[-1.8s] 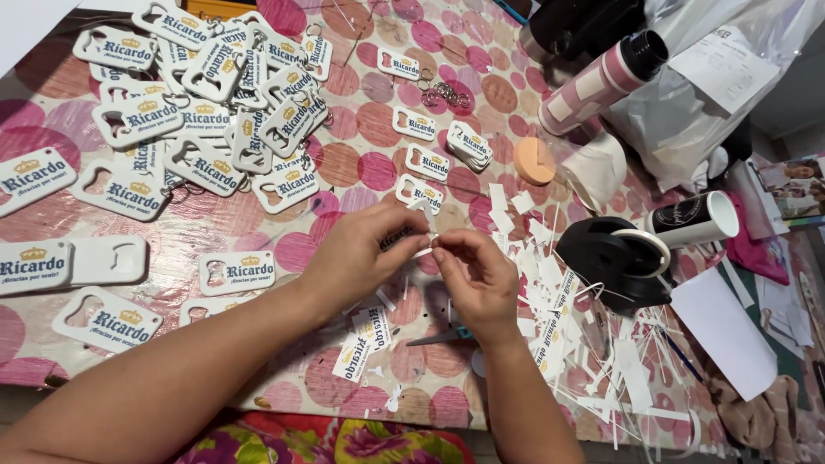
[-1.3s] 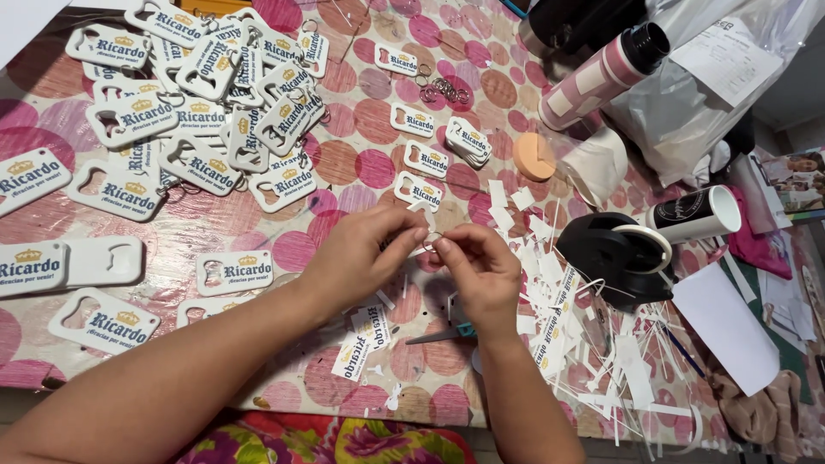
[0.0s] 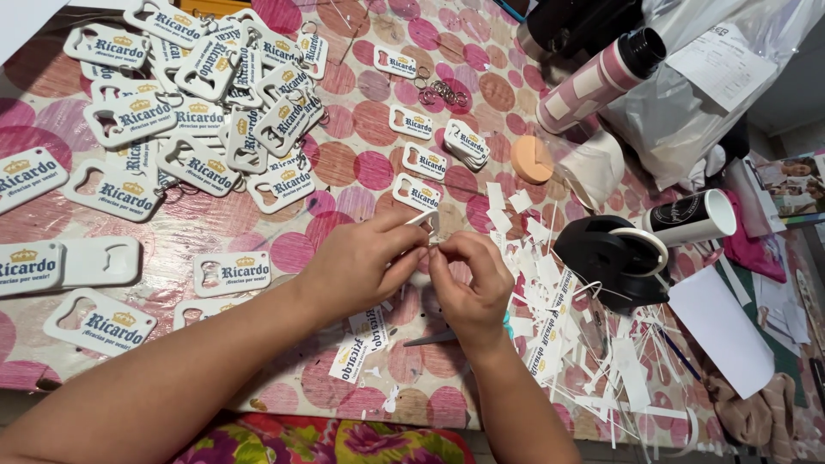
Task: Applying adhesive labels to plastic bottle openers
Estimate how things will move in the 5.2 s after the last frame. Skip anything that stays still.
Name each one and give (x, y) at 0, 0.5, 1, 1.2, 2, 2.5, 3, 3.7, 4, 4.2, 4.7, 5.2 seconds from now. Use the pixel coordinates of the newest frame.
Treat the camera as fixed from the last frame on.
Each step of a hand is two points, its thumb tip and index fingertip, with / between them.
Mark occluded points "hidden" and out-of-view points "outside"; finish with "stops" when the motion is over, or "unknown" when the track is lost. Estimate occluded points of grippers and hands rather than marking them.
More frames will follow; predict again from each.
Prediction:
white Ricardo bottle opener: (419, 224) (417, 236) (403, 217) (403, 219) (409, 238) (405, 242) (403, 245) (400, 245) (392, 248) (408, 249) (410, 250) (415, 257)
small metal key ring: (433, 241) (451, 240) (436, 244) (437, 243) (435, 247) (428, 247) (426, 248) (432, 239) (433, 242) (432, 250) (437, 249) (431, 264)
left hand: (423, 253)/(428, 241) (421, 253)/(426, 219) (411, 228)/(392, 214) (417, 235)/(387, 222) (425, 245)/(423, 233) (421, 251)/(416, 254) (417, 251)/(413, 252) (416, 238)/(413, 229) (402, 241)/(403, 232) (400, 255)/(406, 246) (404, 259)/(407, 246) (412, 269)/(417, 254)
right hand: (438, 247)/(445, 246) (461, 242)/(462, 244) (447, 245)/(447, 244) (450, 244)/(450, 244) (446, 242)/(447, 243) (438, 245)/(438, 247) (433, 246)/(434, 245) (438, 246)/(435, 228) (437, 252)/(425, 253) (435, 256)/(426, 258) (438, 262)/(433, 259) (443, 264)/(438, 260)

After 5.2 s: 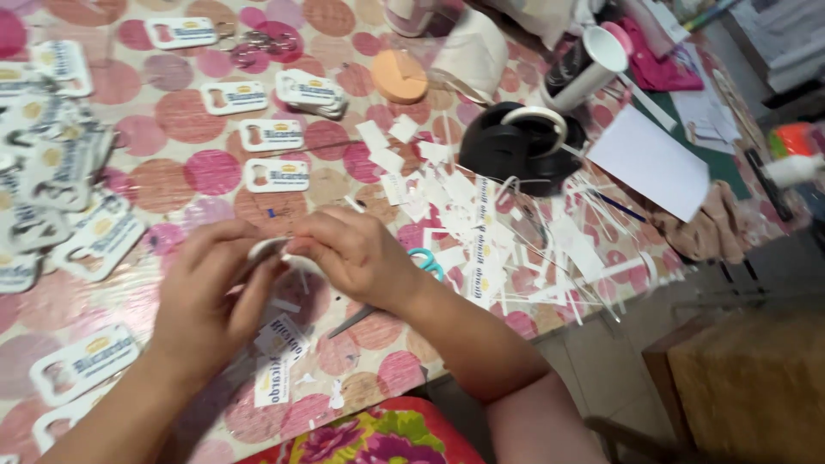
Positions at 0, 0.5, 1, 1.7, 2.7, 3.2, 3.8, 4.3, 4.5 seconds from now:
white Ricardo bottle opener: (264, 251) (250, 245) hidden hidden outside stops
white Ricardo bottle opener: (181, 31) (181, 31) (181, 31) (181, 31) outside (199, 89) (234, 215) (184, 200) (179, 199)
small metal key ring: (286, 250) (314, 228) hidden hidden hidden hidden hidden hidden hidden
left hand: (273, 263)/(270, 245) (281, 240)/(283, 221) (37, 144)/(82, 152) outside (179, 12)/(211, 1) (175, 117)/(234, 81) (244, 222)/(221, 169) (148, 189)/(184, 161) (142, 188)/(180, 159)
right hand: (297, 246)/(296, 241) (328, 230)/(327, 238) (348, 205)/(350, 179) (361, 194)/(367, 173) (373, 204)/(376, 190) (356, 209)/(358, 198) (307, 69)/(308, 56) (281, 59)/(280, 40) (283, 52)/(283, 41)

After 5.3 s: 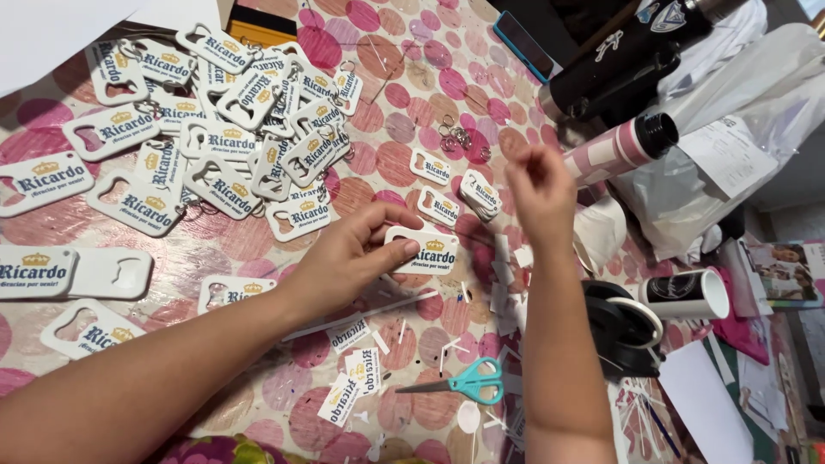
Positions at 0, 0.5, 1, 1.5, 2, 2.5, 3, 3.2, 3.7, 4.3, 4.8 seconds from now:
white Ricardo bottle opener: (421, 251) (380, 346) (380, 346) (380, 346) (380, 346) (416, 358) (415, 291) (414, 293) (409, 294) (408, 294) (408, 286)
small metal key ring: (456, 208) (450, 297) (442, 291) (443, 293) (437, 297) (467, 288) (443, 293) (439, 294) (432, 294) (427, 293) (441, 286)
left hand: (406, 250)/(412, 226) (422, 289)/(433, 277) (432, 290)/(444, 282) (432, 296)/(439, 295) (426, 294)/(433, 289) (411, 365)/(430, 325) (432, 297)/(428, 282) (422, 298)/(417, 284) (417, 295)/(407, 289) (420, 294)/(412, 290) (423, 285)/(415, 278)
right hand: (510, 170)/(512, 163) (458, 291)/(463, 285) (445, 295)/(454, 288) (452, 293)/(452, 295) (445, 293)/(445, 296) (470, 285)/(474, 287) (448, 293)/(449, 297) (443, 293)/(444, 295) (437, 293)/(438, 294) (427, 301)/(429, 287) (449, 299)/(437, 292)

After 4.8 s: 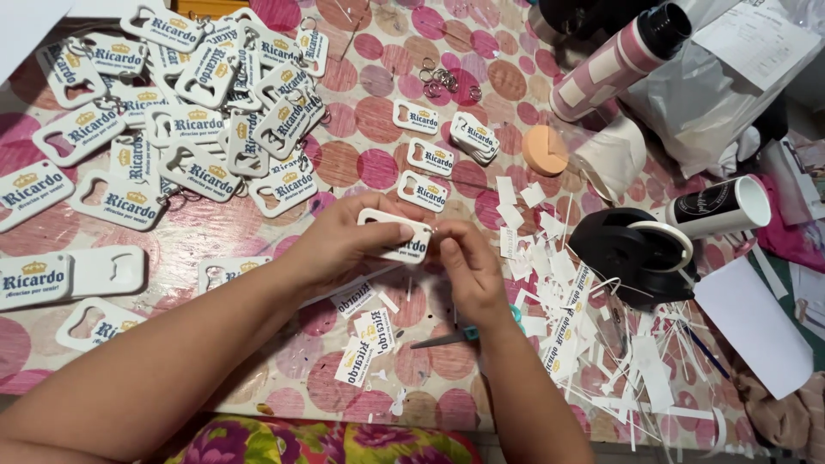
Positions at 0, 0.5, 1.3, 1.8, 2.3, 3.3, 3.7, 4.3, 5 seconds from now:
white Ricardo bottle opener: (394, 236) (403, 240) (405, 252) (408, 269) (422, 273) outside outside hidden hidden
white Ricardo bottle opener: (416, 117) (416, 117) (416, 117) (416, 117) (416, 117) (417, 124) (392, 137) (400, 183) (410, 239)
small metal key ring: (433, 232) (438, 251) (441, 265) (450, 282) (431, 270) outside outside hidden hidden
small metal key ring: hidden hidden hidden hidden hidden hidden (461, 104) (442, 241) (427, 248)
left hand: (413, 234)/(405, 228) (417, 266)/(422, 248) (418, 266)/(419, 251) (423, 274)/(425, 260) (424, 278)/(425, 263) (409, 135)/(400, 103) (398, 163)/(404, 144) (417, 239)/(432, 219) (419, 266)/(421, 259)
right hand: (444, 245)/(432, 240) (446, 262)/(442, 260) (445, 271)/(438, 277) (468, 288)/(451, 294) (440, 279)/(440, 272) (492, 129)/(491, 122) (459, 106)/(466, 97) (453, 233)/(460, 230) (433, 257)/(437, 252)

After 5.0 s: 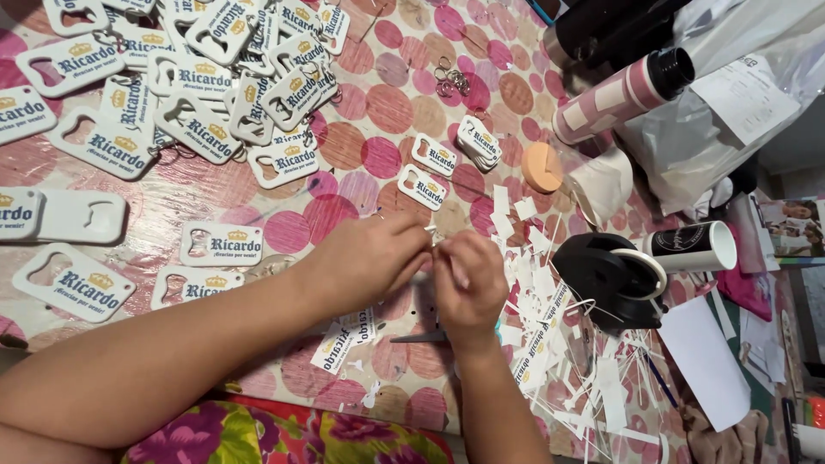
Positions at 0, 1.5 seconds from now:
white Ricardo bottle opener: (429, 226) (416, 247)
small metal key ring: (434, 240) (454, 243)
left hand: (426, 256)/(427, 250) (421, 257)/(424, 233)
right hand: (437, 250)/(444, 245) (470, 247)/(466, 250)

